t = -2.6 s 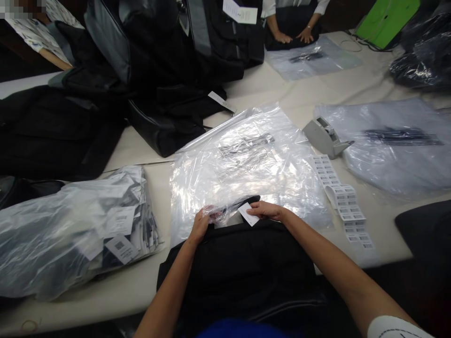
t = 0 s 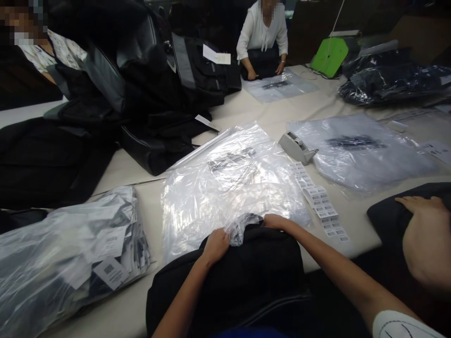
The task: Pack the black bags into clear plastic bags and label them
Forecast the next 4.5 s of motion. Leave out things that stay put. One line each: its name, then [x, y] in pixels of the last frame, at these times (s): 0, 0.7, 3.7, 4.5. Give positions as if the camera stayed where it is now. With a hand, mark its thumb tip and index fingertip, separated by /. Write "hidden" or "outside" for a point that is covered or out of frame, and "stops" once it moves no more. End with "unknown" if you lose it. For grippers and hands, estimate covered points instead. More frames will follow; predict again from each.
black fabric bag: [227, 280] [229, 282] [232, 273] [228, 269]
clear plastic bag: [231, 188] [232, 180] [223, 192] [219, 188]
left hand: [230, 230]/[230, 240] [225, 236]/[228, 236] [194, 270]/[197, 266] [157, 248]/[156, 240]

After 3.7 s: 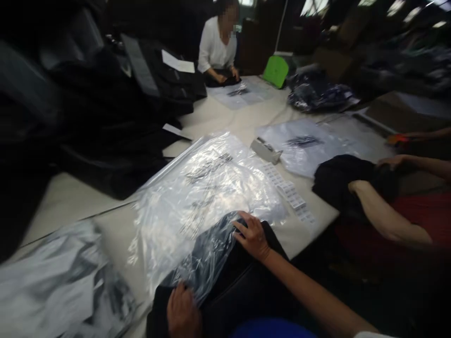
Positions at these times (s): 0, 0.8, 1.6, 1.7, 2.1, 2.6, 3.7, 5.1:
clear plastic bag: [208, 207] [203, 204] [197, 201] [196, 201] [198, 203] [199, 199] [208, 204] hidden
left hand: [192, 302]/[194, 296] [140, 293]/[136, 285] unknown
right hand: [236, 233]/[233, 224] [242, 195]/[240, 197] [248, 176]/[239, 176] [248, 178]/[243, 173] [243, 184]/[245, 185] [249, 182]/[249, 186] [269, 225]/[265, 227] unknown

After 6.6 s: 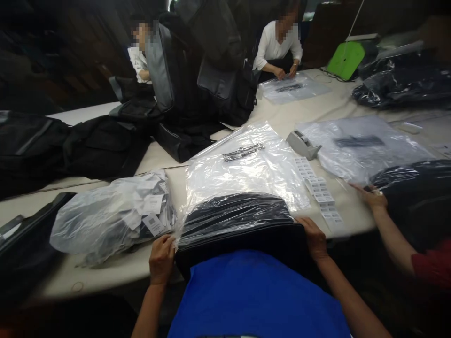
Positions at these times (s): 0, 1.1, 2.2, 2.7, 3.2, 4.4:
black fabric bag: [240, 230] [239, 228] [240, 225] [250, 230] [239, 226] [233, 225]
left hand: [172, 244]/[175, 239] [216, 243]/[215, 238] [207, 236]/[206, 236] unknown
right hand: [302, 227]/[295, 220] [300, 221]/[292, 221] [288, 247]/[285, 249] [285, 260]/[279, 257] [269, 245]/[267, 251] [263, 218]/[264, 218]

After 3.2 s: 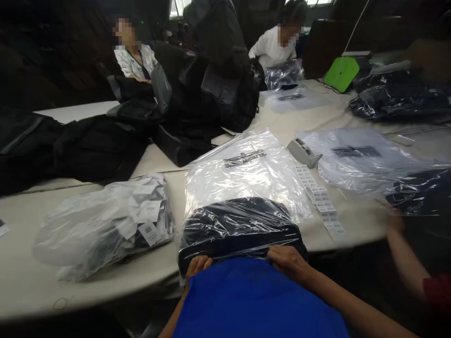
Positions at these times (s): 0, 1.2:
black fabric bag: [241, 235] [234, 229]
right hand: [275, 258]/[273, 264] [268, 229]/[269, 229]

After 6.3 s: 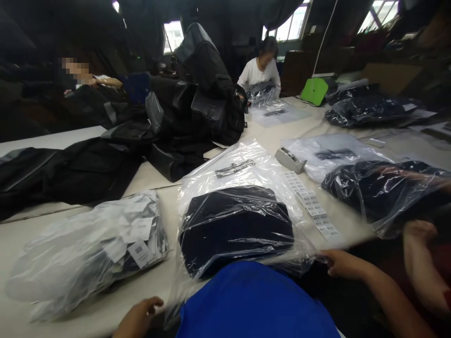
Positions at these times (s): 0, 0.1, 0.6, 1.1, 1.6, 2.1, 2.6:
black fabric bag: [236, 227] [236, 227] [235, 223] [236, 217] [237, 218] stops
clear plastic bag: [236, 214] [237, 215] [235, 207] [236, 202] [237, 204] [239, 206] [238, 209]
left hand: [162, 300]/[161, 296] [166, 264]/[170, 258] [226, 236]/[227, 219] [227, 228]/[224, 210] [223, 215]/[221, 218] [216, 245]/[218, 227] [212, 273]/[216, 250]
right hand: [327, 265]/[316, 258] [317, 243]/[308, 234] [247, 224]/[241, 209] [243, 237]/[233, 216] [240, 244]/[237, 250] [243, 257]/[244, 259] [237, 236]/[229, 230]

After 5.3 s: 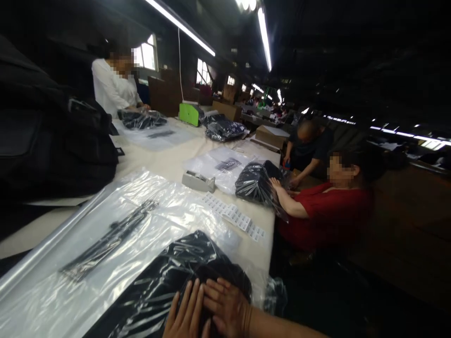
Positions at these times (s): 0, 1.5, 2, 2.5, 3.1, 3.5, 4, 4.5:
clear plastic bag: [159, 277] outside outside outside outside outside outside [199, 318]
left hand: [207, 318]/[211, 290] outside/[230, 315] outside/[229, 318] outside/[229, 318] outside/[230, 316] outside/[233, 324] [237, 327]/[247, 297] [234, 320]/[241, 290]
right hand: [212, 317]/[200, 301] outside outside unknown

